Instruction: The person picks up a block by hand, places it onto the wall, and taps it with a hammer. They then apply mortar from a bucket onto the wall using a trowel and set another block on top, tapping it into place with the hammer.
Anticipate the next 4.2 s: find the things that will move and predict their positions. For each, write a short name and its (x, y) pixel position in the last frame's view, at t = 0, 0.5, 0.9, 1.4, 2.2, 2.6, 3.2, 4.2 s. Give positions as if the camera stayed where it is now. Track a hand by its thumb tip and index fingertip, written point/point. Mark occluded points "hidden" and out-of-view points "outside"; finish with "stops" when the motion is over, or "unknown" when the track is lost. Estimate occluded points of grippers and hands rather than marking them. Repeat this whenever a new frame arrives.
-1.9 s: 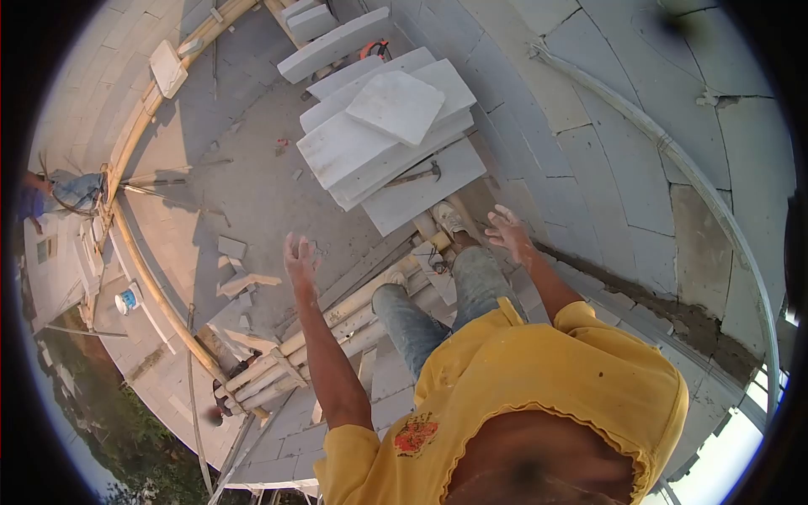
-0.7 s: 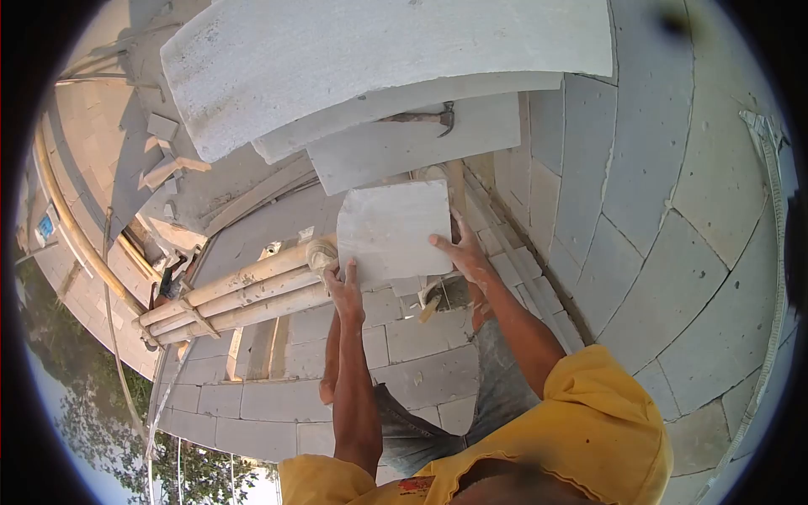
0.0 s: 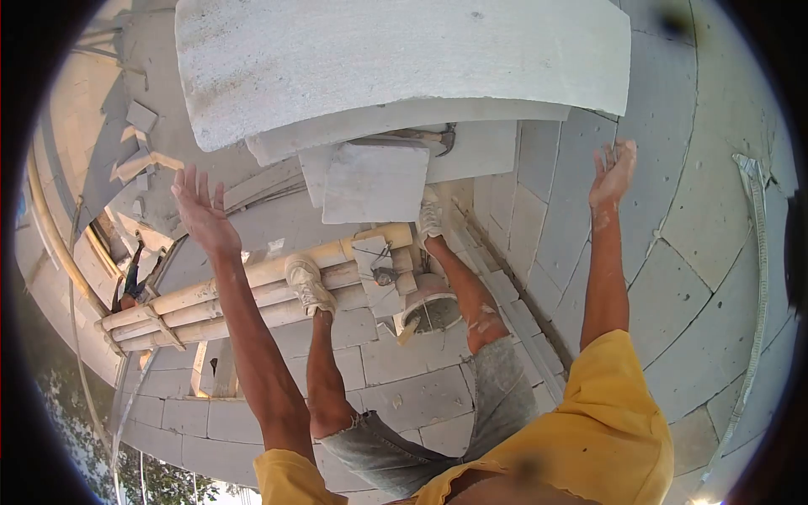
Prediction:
long white concrete block: (404, 53) (424, 95) outside (392, 41) (440, 476) (423, 476) (408, 503) outside
left hand: (174, 186)/(183, 169) (123, 138)/(194, 112) unknown
right hand: (627, 142)/(627, 142) (644, 107)/(640, 107) (674, 26)/(672, 27) (692, 65)/(654, 45) (644, 415)/(601, 409) outside/(582, 442) outside unknown

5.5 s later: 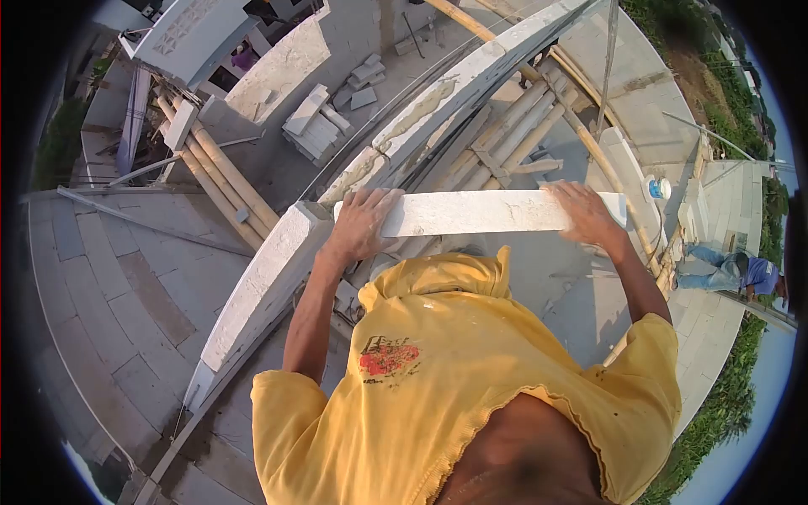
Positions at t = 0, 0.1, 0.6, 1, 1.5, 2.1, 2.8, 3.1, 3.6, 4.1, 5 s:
long white concrete block: (480, 212) (481, 185) (414, 108) (393, 108) (386, 122) (391, 122) (390, 123) (390, 124) (379, 135) (385, 132) (403, 120)
left hand: (392, 240)/(396, 189) (401, 217)/(400, 164) (353, 172)/(332, 122) (355, 172)/(330, 129) (350, 181)/(327, 138) (358, 185)/(334, 144) (356, 185)/(333, 146) (357, 185)/(333, 145) (324, 240)/(285, 200) (327, 217)/(300, 185) (327, 217)/(300, 186)
right hand: (564, 229)/(547, 185) (569, 186)/(547, 143) (502, 81)/(461, 54) (468, 67)/(427, 51) (459, 77)/(421, 64) (459, 82)/(420, 70) (456, 84)/(417, 70) (457, 83)/(418, 70) (454, 83)/(416, 70) (451, 85)/(415, 70) (482, 57)/(459, 40)

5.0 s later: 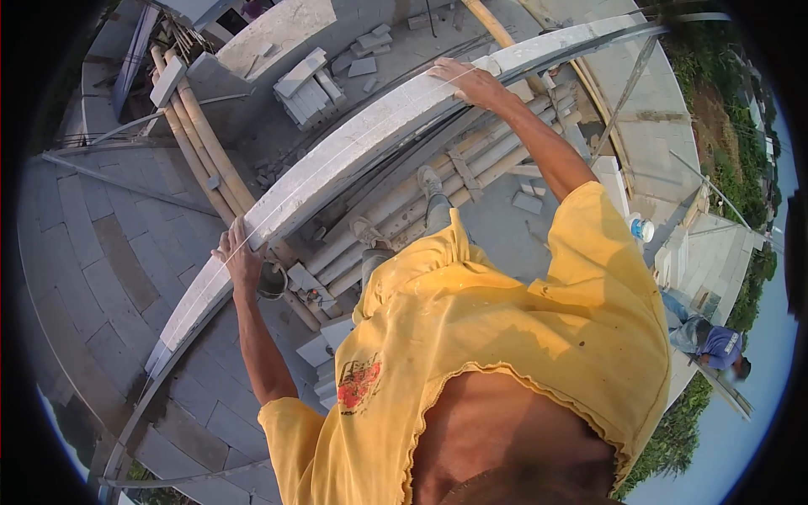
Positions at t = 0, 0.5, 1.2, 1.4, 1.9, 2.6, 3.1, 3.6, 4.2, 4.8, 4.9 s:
long white concrete block: (360, 141) (357, 141) (349, 141) (336, 146) stops
claw hammer with wooden handle: hidden hidden hidden hidden hidden (324, 358) (324, 358) (324, 358) (335, 351) (304, 374) (290, 371)
left hand: (264, 246)/(240, 216) (264, 248)/(239, 216) (264, 247)/(238, 217) (283, 274)/(247, 265) (382, 317)/(392, 320) (325, 360)/(341, 360) (329, 374)/(339, 372) (320, 360)/(323, 359) (329, 347)/(329, 347) (306, 376)/(304, 374) (294, 375)/(292, 372)
right hand: (455, 92)/(429, 70) (457, 97)/(428, 71) (454, 94)/(434, 61) (446, 145)/(450, 108) (371, 230)/(373, 212) (289, 314)/(278, 300) (300, 302)/(291, 285) (287, 275)/(289, 262) (268, 270)/(275, 257) (288, 306)/(275, 301) (287, 337)/(271, 331)

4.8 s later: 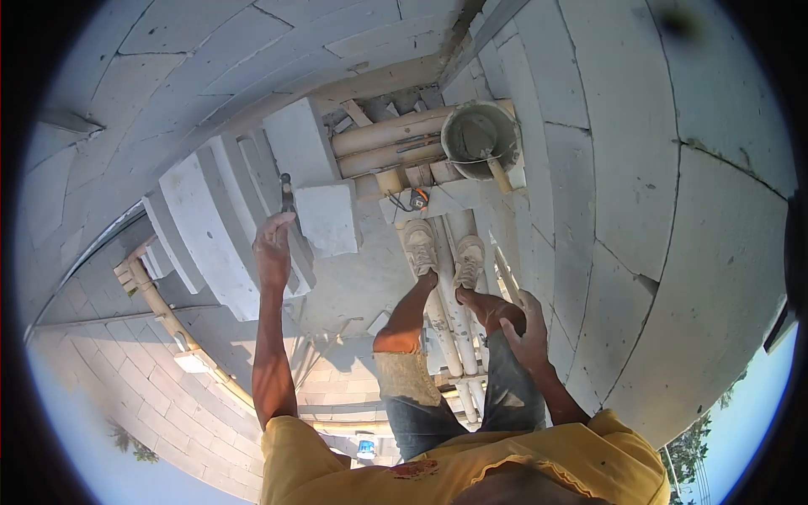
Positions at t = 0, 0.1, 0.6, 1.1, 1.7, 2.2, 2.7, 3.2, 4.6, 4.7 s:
claw hammer with wooden handle: (287, 208) (335, 258) (602, 479) (590, 502) outside outside outside (560, 486) outside (599, 504)
left hand: (284, 227)/(289, 218) (330, 284)/(338, 276) outside outside/(653, 502) (613, 477)/(640, 474) (611, 474)/(640, 471) (574, 496)/(595, 497) (582, 480)/(607, 476) (611, 480)/(643, 469) (611, 476)/(643, 465)
right hand: (504, 322)/(523, 293) (476, 363)/(502, 321) (581, 504)/(604, 480) outside/(590, 501) outside outside outside (554, 491)/(554, 482) outside outside

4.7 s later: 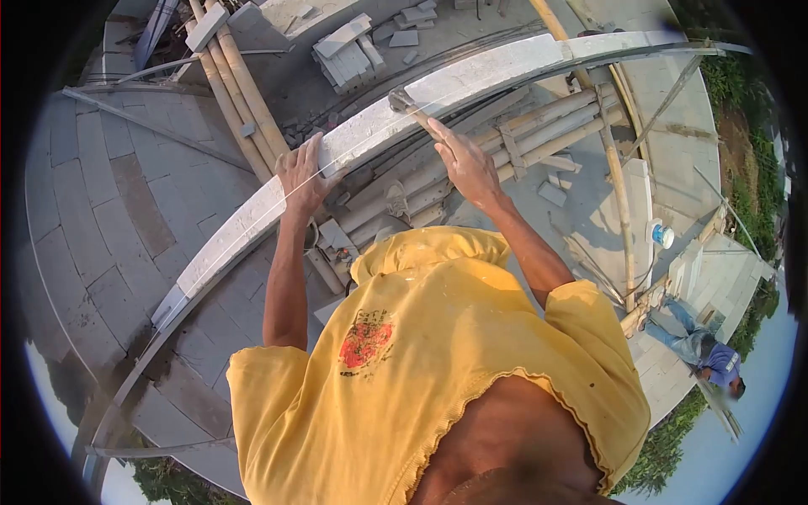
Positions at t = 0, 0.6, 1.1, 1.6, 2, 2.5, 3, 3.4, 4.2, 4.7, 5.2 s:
claw hammer with wooden handle: (422, 119) (402, 123) (450, 138) (604, 134) (636, 89) (623, 71) (603, 70) (603, 70) (496, 114) (374, 147) (371, 150)
left hand: (345, 173)/(318, 133) (339, 168)/(312, 128) (332, 183)/(304, 136) (462, 118)/(461, 62) (472, 99)/(467, 54) (472, 98)/(469, 54) (470, 98)/(466, 54) (469, 101)/(463, 58) (333, 180)/(314, 138) (330, 179)/(307, 145) (327, 176)/(303, 142)
right hand: (441, 150)/(437, 121) (423, 148)/(416, 119) (456, 169)/(466, 142) (609, 138)/(603, 134) (643, 76)/(642, 80) (625, 67)/(622, 70) (603, 73)/(600, 74) (597, 70)/(593, 69) (524, 129)/(511, 98) (411, 163)/(388, 136) (400, 160)/(379, 135)

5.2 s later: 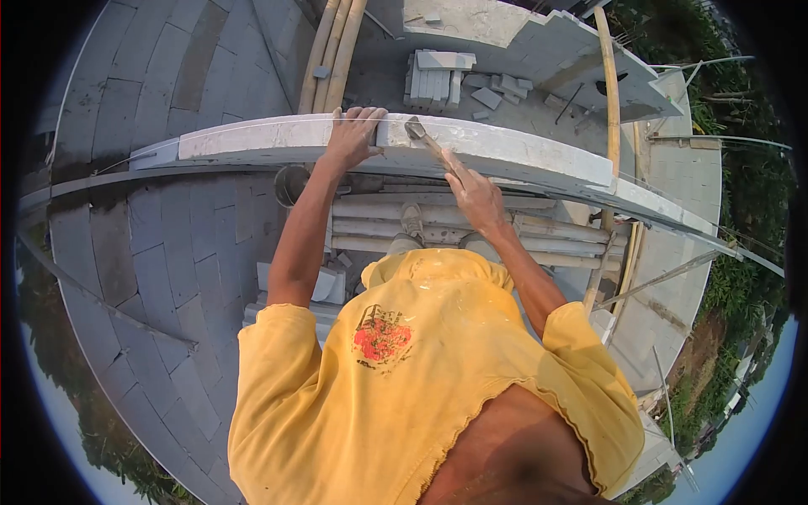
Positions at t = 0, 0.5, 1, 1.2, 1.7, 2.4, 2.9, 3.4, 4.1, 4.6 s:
claw hammer with wooden handle: (434, 149) (451, 152) (430, 163) (430, 157) (453, 152) (571, 197) (539, 182) (432, 140) (504, 158) (551, 175)
left hand: (377, 146)/(383, 105) (378, 151)/(383, 111) (378, 153)/(385, 113) (378, 154)/(385, 114) (377, 151)/(382, 110) (493, 243)/(514, 219) (334, 151)/(301, 132) (384, 152)/(358, 122) (452, 158)/(429, 123) (384, 152)/(384, 110)
right hand: (449, 172)/(449, 142) (445, 181)/(451, 162) (433, 189)/(441, 171) (432, 178)/(441, 157) (437, 183)/(448, 166) (560, 207)/(572, 200) (528, 212)/(540, 196) (423, 168)/(432, 149) (495, 181)/(509, 167) (534, 205)/(554, 183)

